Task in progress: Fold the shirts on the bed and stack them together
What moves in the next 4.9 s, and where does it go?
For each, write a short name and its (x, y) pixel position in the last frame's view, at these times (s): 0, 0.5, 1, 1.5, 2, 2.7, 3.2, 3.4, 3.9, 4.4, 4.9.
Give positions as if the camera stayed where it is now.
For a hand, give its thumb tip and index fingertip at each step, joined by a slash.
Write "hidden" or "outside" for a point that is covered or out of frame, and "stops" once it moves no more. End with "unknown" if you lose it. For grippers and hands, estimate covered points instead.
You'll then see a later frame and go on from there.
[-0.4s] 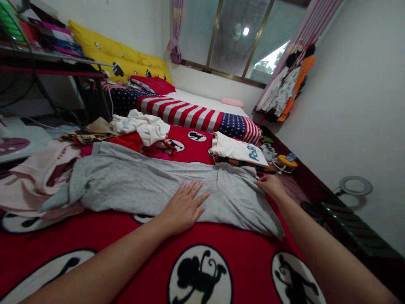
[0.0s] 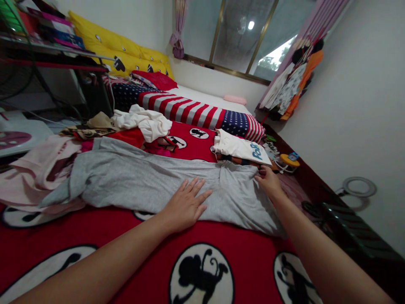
gray T-shirt: (172, 184) (176, 185) (178, 183) (190, 186) (193, 186) (193, 187) (226, 198) (225, 195) (223, 190) (237, 195) (237, 196)
left hand: (207, 206)/(212, 191) (206, 206)/(212, 191) (204, 208)/(209, 193) (106, 172)/(112, 168) (98, 159)/(94, 154) (112, 154)/(97, 153) (188, 164)/(185, 155) (188, 179)/(186, 161) (175, 206)/(174, 189) (203, 208)/(211, 208) (212, 217)/(219, 218)
right hand: (255, 175)/(257, 167) (271, 217)/(282, 230) (240, 205)/(240, 196) (213, 207)/(212, 206) (214, 207)/(213, 207) (214, 207)/(213, 206) (206, 195)/(197, 181) (207, 192)/(206, 184) (223, 167)/(223, 162) (265, 179)/(266, 174) (267, 194)/(269, 191)

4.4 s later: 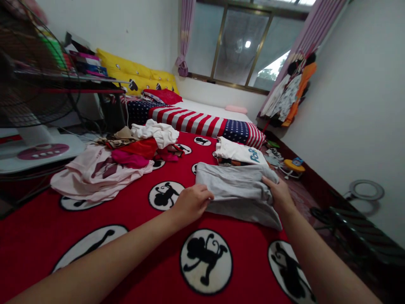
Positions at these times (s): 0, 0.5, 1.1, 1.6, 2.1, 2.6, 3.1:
left hand: (206, 200)/(212, 201) (214, 209)/(220, 211) (219, 213)/(216, 214) (223, 222)/(223, 215) (233, 215)/(230, 211) (233, 211)/(235, 215) (230, 216)/(241, 214)
right hand: (259, 178)/(261, 175) (263, 193)/(265, 190) (221, 169)/(220, 169) (219, 166)/(217, 166) (255, 177)/(254, 176) (258, 174)/(256, 174) (259, 176)/(261, 175)

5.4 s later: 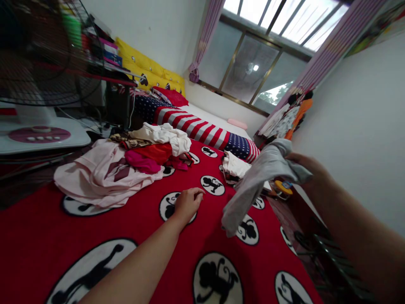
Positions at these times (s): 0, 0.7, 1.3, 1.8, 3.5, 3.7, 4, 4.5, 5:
pink T-shirt with rabbit print: (104, 175) (104, 175) (104, 175) (104, 175) (226, 217) (228, 216) (233, 210) (220, 212) (218, 214)
left hand: (201, 194)/(205, 194) (201, 196)/(205, 197) (202, 198)/(207, 199) (201, 198)/(206, 198) (254, 211)/(261, 206) (215, 208)/(218, 194) (228, 241)/(226, 212) (218, 186)/(216, 190) (160, 153)/(162, 156)

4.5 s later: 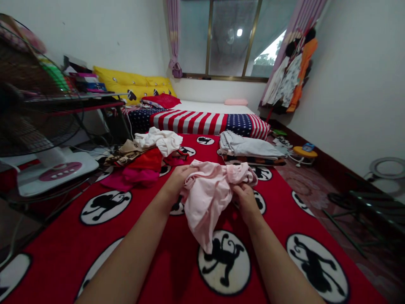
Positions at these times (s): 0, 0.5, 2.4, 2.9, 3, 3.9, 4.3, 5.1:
pink T-shirt with rabbit print: (212, 193) (212, 195) (200, 183) (208, 181) (206, 179) (204, 184) (207, 209) (207, 213)
left hand: (200, 170)/(202, 173) (144, 156)/(147, 158) unknown
right hand: (229, 185)/(227, 181) (268, 178)/(271, 176) (257, 175)/(258, 169) (227, 197)/(226, 188) (229, 196)/(223, 191) (262, 186)/(252, 190) (243, 185)/(246, 180) (238, 195)/(243, 200)

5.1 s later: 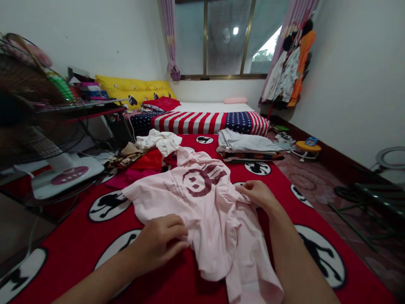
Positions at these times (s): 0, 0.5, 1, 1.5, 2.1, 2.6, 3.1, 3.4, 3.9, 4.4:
pink T-shirt with rabbit print: (206, 207) (209, 199) (186, 210) (182, 210) (179, 209) (183, 211) (182, 210) (188, 209) (192, 211) (193, 210)
left hand: (186, 240)/(188, 235) (174, 209)/(179, 210) (127, 197)/(125, 200) (200, 188)/(200, 177) (201, 189)/(201, 177) (203, 192)/(203, 181) (202, 189)/(206, 180) (199, 181)/(202, 175) (203, 195)/(201, 180) (202, 195)/(200, 181)
right hand: (236, 190)/(241, 195) (252, 175)/(252, 177) (237, 202)/(232, 202) (223, 220)/(219, 220) (216, 187)/(218, 191) (244, 179)/(245, 181) (210, 172)/(213, 172) (227, 162)/(231, 157) (235, 174)/(238, 173) (261, 201)/(266, 201)

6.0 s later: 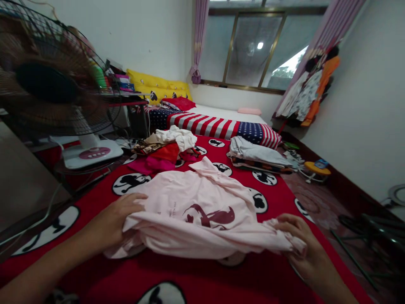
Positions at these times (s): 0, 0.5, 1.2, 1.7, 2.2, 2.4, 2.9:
pink T-shirt with rabbit print: (199, 215) (198, 215) (196, 214) (198, 221) (205, 226) (206, 227) (208, 228)

